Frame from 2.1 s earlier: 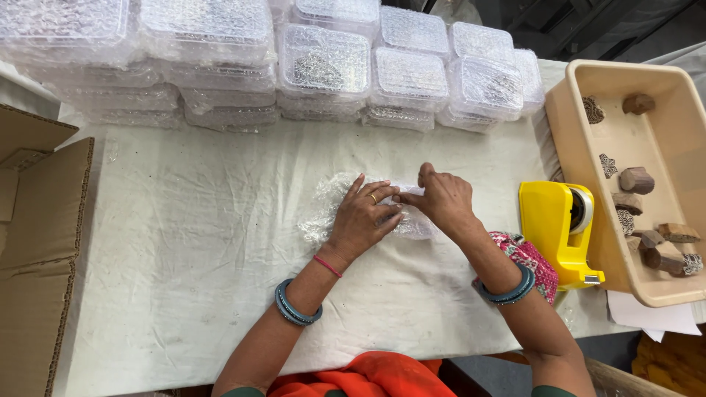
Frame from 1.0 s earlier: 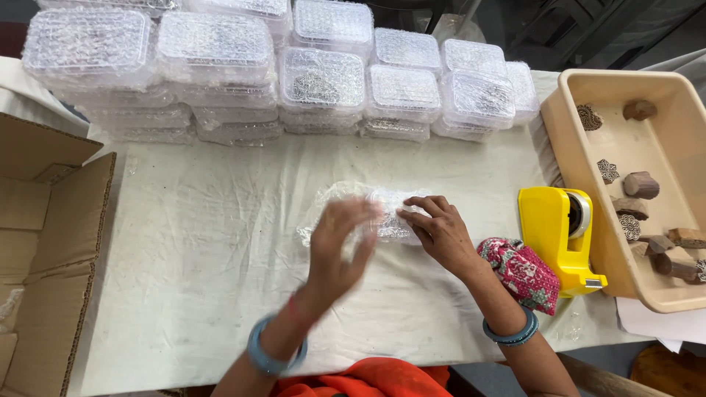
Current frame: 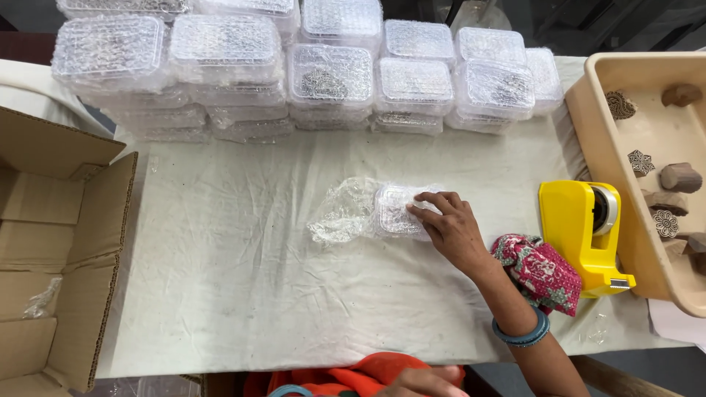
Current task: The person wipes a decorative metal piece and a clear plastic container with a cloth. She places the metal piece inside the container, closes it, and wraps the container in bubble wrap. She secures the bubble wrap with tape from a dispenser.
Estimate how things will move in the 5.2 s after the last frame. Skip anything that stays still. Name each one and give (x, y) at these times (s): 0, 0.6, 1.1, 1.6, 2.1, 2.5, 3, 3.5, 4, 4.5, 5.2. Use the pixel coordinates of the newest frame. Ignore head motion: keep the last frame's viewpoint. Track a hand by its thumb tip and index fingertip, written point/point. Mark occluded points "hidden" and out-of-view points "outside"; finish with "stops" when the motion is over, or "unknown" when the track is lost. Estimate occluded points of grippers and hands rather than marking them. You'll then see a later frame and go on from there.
clear plastic container in bubble wrap: (404, 211) (403, 214) (406, 216) (402, 216) (408, 215) stops
strip of clear tape: hidden hidden hidden hidden hidden hidden (623, 254) (613, 300) (630, 303) (467, 254) (418, 221)
right hand: (421, 221)/(408, 207) (422, 224)/(409, 210) (422, 229)/(409, 214) (420, 226)/(406, 211) (585, 237)/(587, 223) (630, 266)/(627, 268) (633, 275)/(632, 280) (620, 310)/(615, 311) (626, 309)/(628, 317) (478, 243)/(476, 244) (425, 216)/(430, 219)

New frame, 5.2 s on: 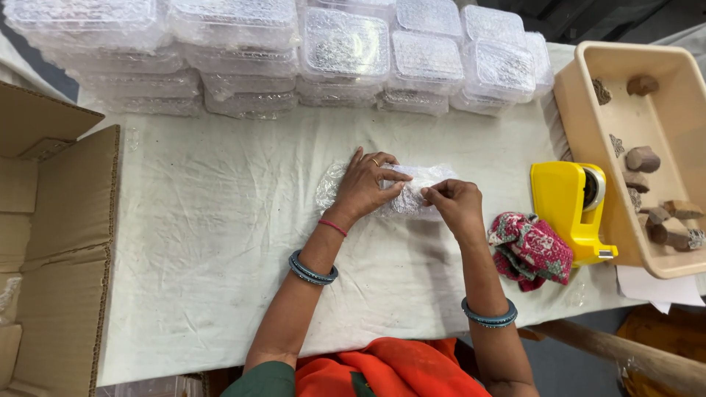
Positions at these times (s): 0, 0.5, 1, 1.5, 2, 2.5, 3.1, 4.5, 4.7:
left hand: (402, 187)/(408, 183) (402, 187)/(409, 183) (401, 187)/(408, 182) (398, 186)/(406, 180) (372, 163)/(373, 142) (374, 194)/(372, 183) (378, 169)/(369, 166) (365, 192)/(361, 181) (352, 186)/(361, 181)
right hand: (425, 190)/(429, 194) (418, 192)/(435, 196) (428, 232)/(449, 226) (418, 209)/(421, 187) (411, 197)/(404, 184) (408, 196)/(402, 180) (418, 202)/(390, 184) (408, 201)/(384, 182) (410, 201)/(384, 180)

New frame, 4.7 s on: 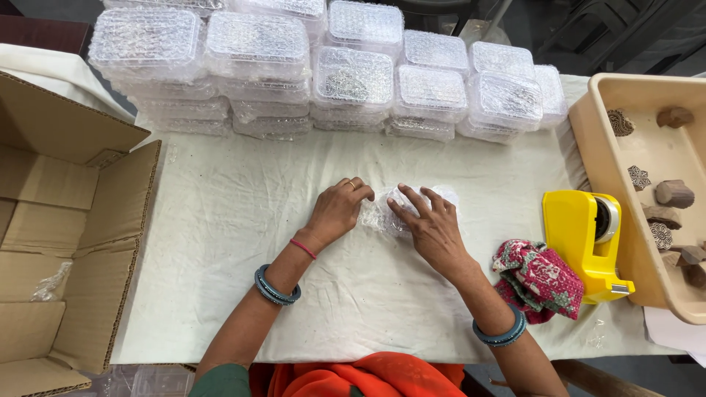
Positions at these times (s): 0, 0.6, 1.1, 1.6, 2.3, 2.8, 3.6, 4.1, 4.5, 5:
left hand: (359, 204)/(368, 200) (358, 207)/(370, 204) (352, 205)/(357, 196) (367, 189)/(374, 188) (407, 192)/(410, 176) (369, 182)/(375, 172) (405, 228)/(404, 194) (418, 224)/(408, 182) (415, 221)/(425, 193) (415, 223)/(430, 200)
right hand: (415, 222)/(389, 200) (413, 222)/(391, 202) (415, 221)/(388, 200) (415, 222)/(388, 202) (418, 218)/(426, 184) (420, 202)/(419, 193) (422, 200)/(428, 197) (430, 197)/(433, 199) (427, 200)/(436, 196) (433, 201)/(444, 175)

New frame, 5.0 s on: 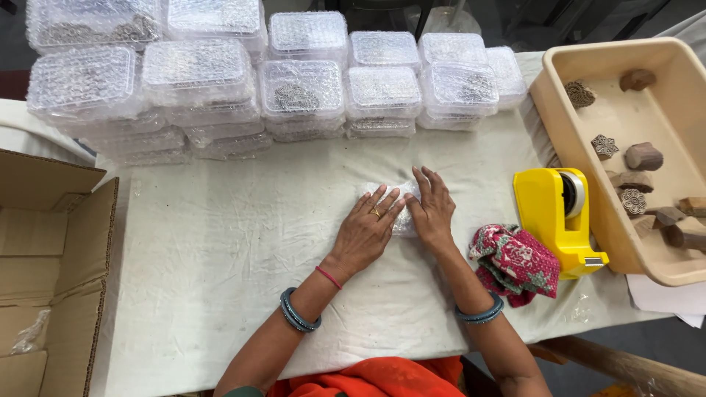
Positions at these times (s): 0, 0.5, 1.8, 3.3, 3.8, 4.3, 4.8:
strip of clear tape: hidden hidden hidden hidden (587, 228) (587, 274) (581, 278)
right hand: (408, 198)/(417, 171) (410, 214)/(403, 191) (434, 211)/(432, 189) (590, 247)/(590, 250) (599, 243)/(597, 248) (598, 285)/(593, 290) (582, 284)/(582, 295)

